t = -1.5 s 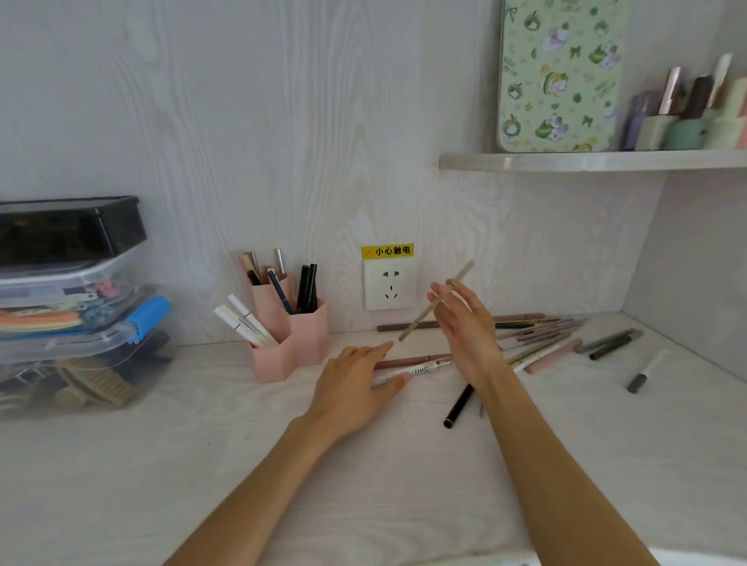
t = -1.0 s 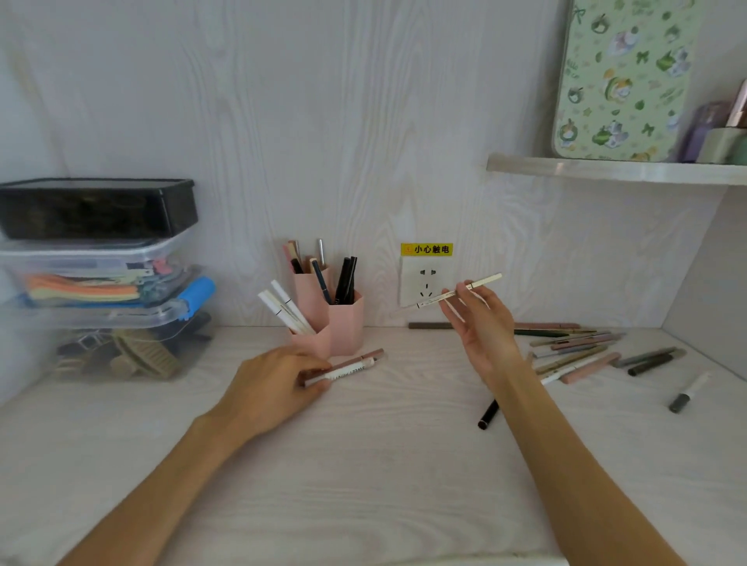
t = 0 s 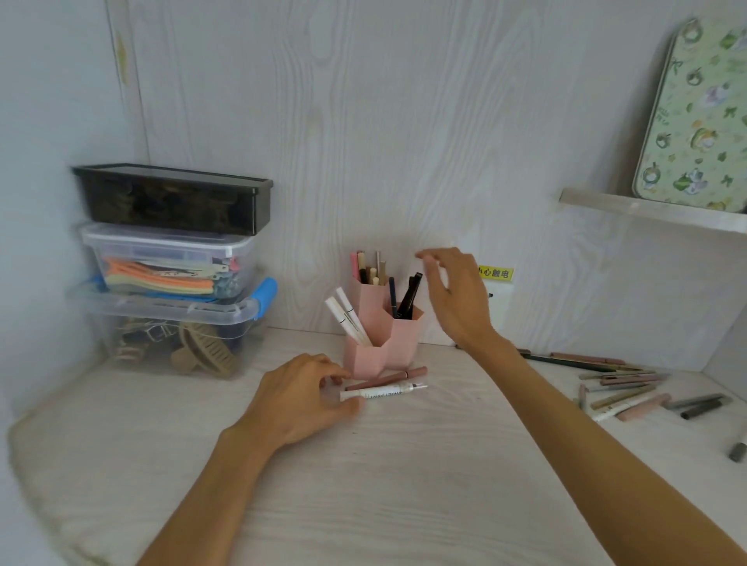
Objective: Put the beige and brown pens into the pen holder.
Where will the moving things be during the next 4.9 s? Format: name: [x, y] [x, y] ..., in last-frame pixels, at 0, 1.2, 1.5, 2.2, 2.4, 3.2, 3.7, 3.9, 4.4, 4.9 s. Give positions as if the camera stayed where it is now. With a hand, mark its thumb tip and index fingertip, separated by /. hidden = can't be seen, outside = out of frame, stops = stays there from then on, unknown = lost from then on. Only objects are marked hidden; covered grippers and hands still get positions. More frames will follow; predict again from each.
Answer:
white marker with printed text: [384, 391] [406, 299] [400, 310] stops
rose-brown pen with silver band: [388, 378] [435, 349] [449, 346] [386, 313] [362, 318] stops
black pen with gold cap: [591, 424] [591, 424] [591, 424] [591, 424] [591, 424] [598, 429] [500, 387] [476, 381] [460, 368] [460, 368]
slim gray pencil: [582, 397] [582, 397] [582, 397] [582, 397] [582, 397] [603, 424] [510, 382] [481, 380] [462, 378] [439, 313]
slim gold-brown pen: [621, 397] [621, 397] [621, 397] [621, 397] [621, 397] [576, 388] [550, 382] [533, 379] [490, 372] [492, 368]
slim white pen: [627, 406] [627, 406] [627, 406] [627, 406] [627, 406] [627, 406] [533, 390] [510, 378] stops
left hand: [366, 400]/[357, 380] [419, 279]/[412, 275] [399, 320]/[400, 297] [370, 347]/[346, 339] [366, 345]/[351, 344] [597, 450]/[552, 400] [463, 383]/[463, 372] [435, 379]/[439, 367] [430, 370]/[423, 373] [397, 287]/[399, 287]
right hand: [429, 258]/[415, 259] [468, 343]/[467, 336] [480, 339]/[482, 326] [390, 287]/[392, 274] [368, 300]/[354, 292] [617, 421]/[593, 384] [535, 383]/[526, 367] [525, 373]/[506, 362] [485, 373]/[480, 367] [475, 373]/[469, 366]

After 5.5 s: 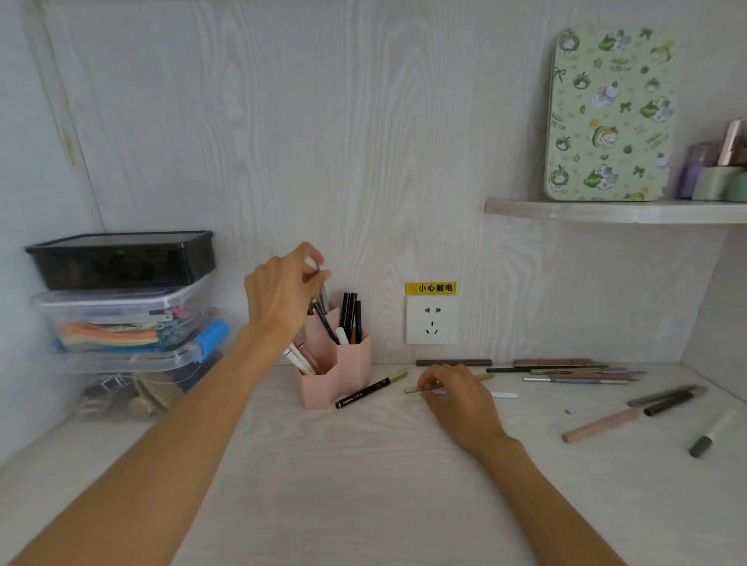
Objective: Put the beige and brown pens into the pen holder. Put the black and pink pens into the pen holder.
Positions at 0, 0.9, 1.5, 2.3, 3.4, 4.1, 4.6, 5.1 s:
black pen with gold cap: [371, 390] [349, 398] [363, 407] [294, 346] hidden hidden hidden hidden
slim gold-brown pen: [449, 383] [360, 259] hidden hidden hidden hidden hidden hidden
slim white pen: [476, 394] [476, 394] [476, 394] [476, 394] [466, 392] [384, 416] [378, 407] [317, 321]
thick pink pen: [601, 426] [601, 426] [601, 426] [421, 401] [492, 344] [367, 285] [300, 346] [329, 349]
left hand: [328, 265]/[318, 260] [330, 406]/[328, 402] [339, 411]/[338, 409] [284, 325]/[285, 308] [424, 391]/[434, 380] [324, 413]/[331, 409] [325, 404]/[328, 402] [268, 316]/[267, 297]
right hand: [424, 390]/[418, 386] [377, 243]/[393, 221] [414, 330]/[402, 320] [421, 395]/[417, 393] [508, 342]/[509, 335] [380, 273]/[397, 246] [309, 337]/[285, 313] [469, 366]/[469, 337]

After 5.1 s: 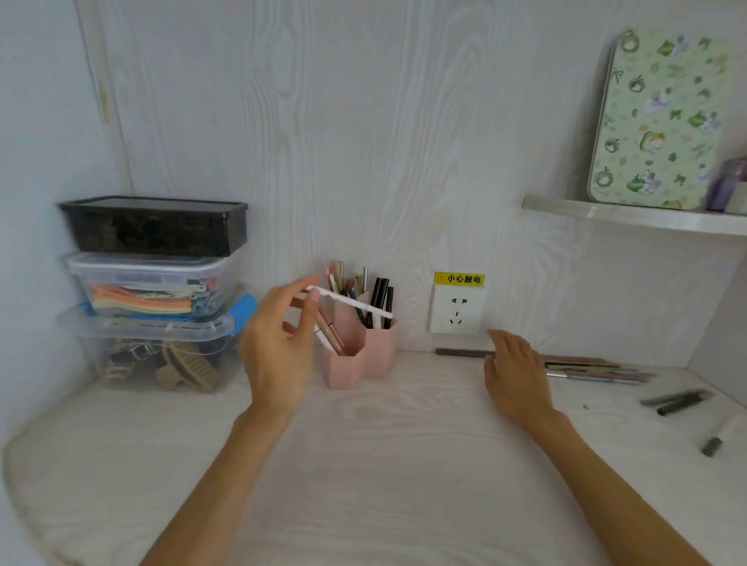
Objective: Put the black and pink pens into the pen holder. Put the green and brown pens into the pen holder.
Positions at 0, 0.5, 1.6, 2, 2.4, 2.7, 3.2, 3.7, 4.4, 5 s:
slim white pen: [353, 302] [341, 265] hidden hidden hidden hidden hidden hidden hidden hidden
dark gray-brown pen: [469, 352] [469, 352] [456, 311] [424, 309] [418, 309] stops
slim dark green pencil: [543, 365] [543, 365] [543, 365] [543, 365] [543, 365] [543, 365] [554, 368] [496, 368] [386, 277] hidden
slim pinkish-brown pencil: hidden [609, 375] [609, 375] [609, 375] [609, 375] [609, 375] [568, 374] [537, 367] [487, 363] [556, 338]
slim gray pen with silver ends: [591, 378] [591, 378] [591, 378] [591, 378] [591, 378] [591, 378] [591, 378] [591, 378] [591, 378] [567, 398]
gray pen: [671, 397] [671, 397] [671, 397] [671, 397] [671, 397] [672, 399] [642, 378] [614, 389] stops
dark brown pen with silver cap: [684, 404] [684, 404] [684, 404] [684, 404] [684, 404] [689, 403] [650, 383] [634, 393] stops
left hand: [317, 293]/[317, 274] [327, 238]/[323, 229] [362, 346]/[348, 342] [372, 353]/[361, 354] [412, 360]/[407, 369] [527, 379]/[525, 352] [524, 371]/[538, 360] [473, 351]/[477, 341] [391, 246]/[386, 250] [525, 396]/[522, 391]
right hand: [493, 358]/[493, 329] [501, 364]/[505, 356] [457, 301]/[464, 298] [419, 298]/[417, 285] [525, 334]/[511, 321] [658, 396]/[704, 391] [588, 381]/[589, 365] [555, 373]/[557, 368] [509, 359]/[511, 347] [585, 347]/[590, 343]

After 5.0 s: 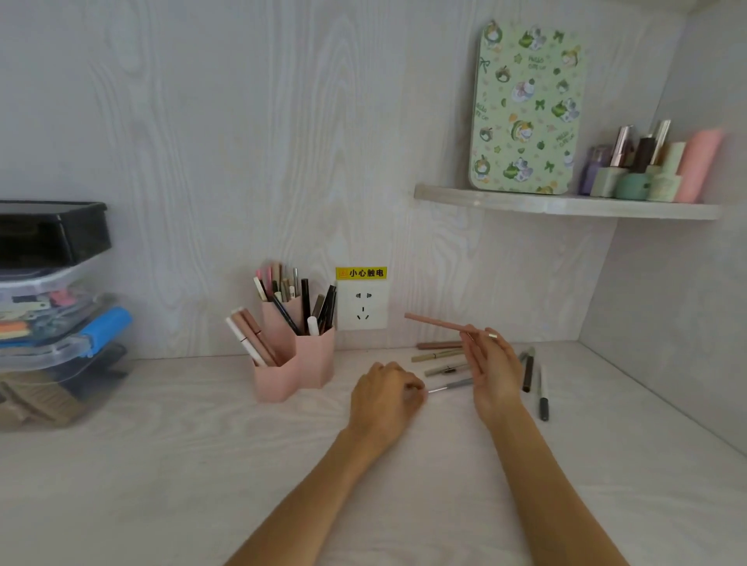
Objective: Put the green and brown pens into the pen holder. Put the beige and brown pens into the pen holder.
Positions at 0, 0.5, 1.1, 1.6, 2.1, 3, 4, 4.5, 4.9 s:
slim pinkish-brown pencil: [451, 326] [337, 259] [290, 287] hidden hidden hidden hidden hidden hidden
slim gray pen with silver ends: [454, 385] [315, 400] [270, 386] [217, 382] [261, 255] hidden hidden hidden hidden
slim tan pencil: [439, 355] [439, 355] [439, 355] [439, 355] [424, 367] [412, 355] hidden hidden hidden
slim cream-beige pen: [448, 369] [448, 369] [448, 369] [448, 369] [448, 369] [448, 369] [448, 369] [407, 373] [313, 333]
reddish-brown pen: [447, 344] [447, 344] [447, 344] [447, 344] [447, 344] [447, 344] [447, 344] [448, 343] [432, 346]
left hand: [425, 386]/[425, 381] [281, 400]/[285, 396] [260, 372]/[266, 372] [219, 336]/[227, 333] [251, 211]/[254, 212] [343, 402]/[348, 392] [341, 395]/[342, 390] [397, 375]/[401, 377] [309, 306]/[309, 292]
right hand: [479, 331]/[483, 327] [370, 245]/[384, 236] [301, 286]/[296, 279] [420, 367]/[413, 351] [417, 380]/[396, 374] [398, 361]/[397, 357] [376, 293]/[374, 273] [441, 346]/[436, 337] [414, 362]/[411, 346]

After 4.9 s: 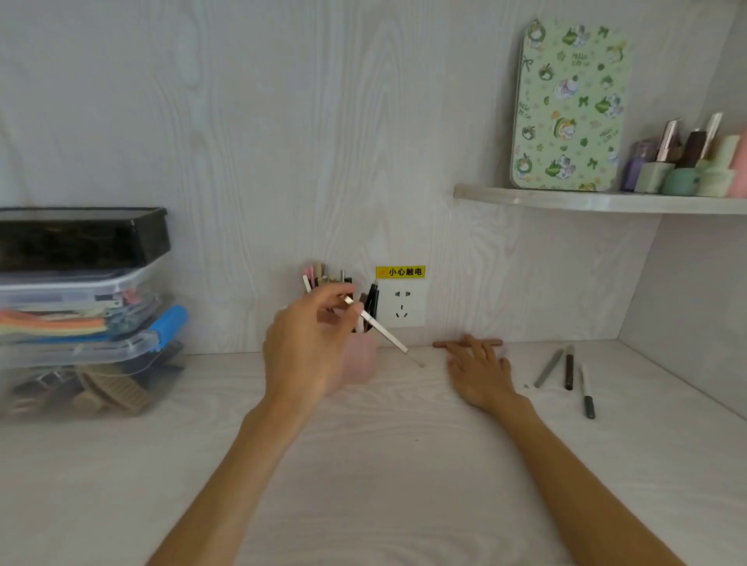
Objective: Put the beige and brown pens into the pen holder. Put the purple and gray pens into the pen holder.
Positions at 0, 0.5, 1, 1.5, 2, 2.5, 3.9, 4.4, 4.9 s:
slim cream-beige pen: [381, 328] [316, 252] [328, 241] [335, 281] hidden hidden hidden hidden hidden
reddish-brown pen: [468, 343] [458, 345] [453, 360] [453, 358] [422, 308] [307, 331] [314, 329] stops
slim purple pen: [490, 367] [490, 367] [490, 367] [490, 367] [490, 367] [490, 367] [461, 372] [311, 265] [322, 280]
gray pen: [549, 369] [549, 369] [549, 369] [549, 369] [549, 369] [549, 369] [525, 356] [426, 366] [430, 374]
white pen with dark cap: [586, 391] [586, 391] [586, 391] [586, 391] [586, 391] [586, 391] [541, 373] [439, 353] [457, 356]
dark brown pen with silver cap: [570, 368] [570, 368] [570, 368] [570, 368] [570, 368] [570, 368] [531, 357] [445, 354] [453, 358]
left hand: [361, 303]/[360, 289] [299, 224]/[299, 214] [310, 206]/[311, 192] [330, 264]/[332, 267] [305, 364]/[284, 339] [308, 363]/[303, 355] [440, 368]/[442, 365] [297, 218]/[289, 213] [318, 265]/[316, 269]
right hand: [451, 358]/[446, 343] [436, 357]/[430, 342] [443, 359]/[428, 351] [442, 356]/[429, 351] [428, 294]/[430, 280] [301, 322]/[294, 307] [500, 372]/[511, 362] [427, 372]/[407, 372] [430, 382]/[407, 378]

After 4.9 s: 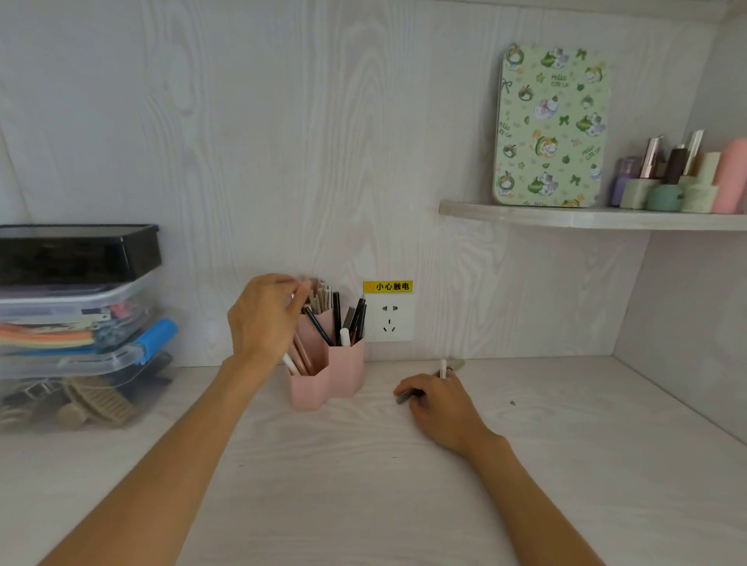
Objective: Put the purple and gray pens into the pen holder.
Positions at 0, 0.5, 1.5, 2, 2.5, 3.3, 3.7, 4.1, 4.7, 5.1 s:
pink pen holder: [327, 364] [327, 364] [327, 364] [327, 364] [327, 364] [327, 364] [327, 364] [327, 364] [319, 364] [355, 369]
gray pen: [418, 390] [411, 391] [444, 324] [347, 319] [356, 314] stops
white pen with dark cap: [444, 372] [456, 378] [395, 416] [321, 409] [277, 378] [314, 297] hidden hidden hidden hidden
dark brown pen with silver cap: [441, 373] [457, 380] [388, 402] [348, 399] [336, 406] [371, 363] [414, 324] [356, 296] [368, 326] [368, 326]
left hand: [304, 281]/[303, 284] [361, 347]/[360, 351] [377, 415]/[381, 410] [304, 409]/[316, 397] [262, 353]/[261, 346] [312, 284]/[309, 303] [275, 351]/[259, 331] [305, 372]/[302, 367] [323, 394]/[286, 356] [346, 400]/[326, 371]
right hand: [416, 398]/[394, 393] [394, 390]/[380, 385] [474, 320]/[489, 311] [351, 321]/[345, 304] [357, 398]/[359, 390] [398, 355]/[401, 344] [433, 319]/[446, 305] [340, 275]/[352, 268] [352, 345]/[381, 333] [366, 374]/[389, 358]

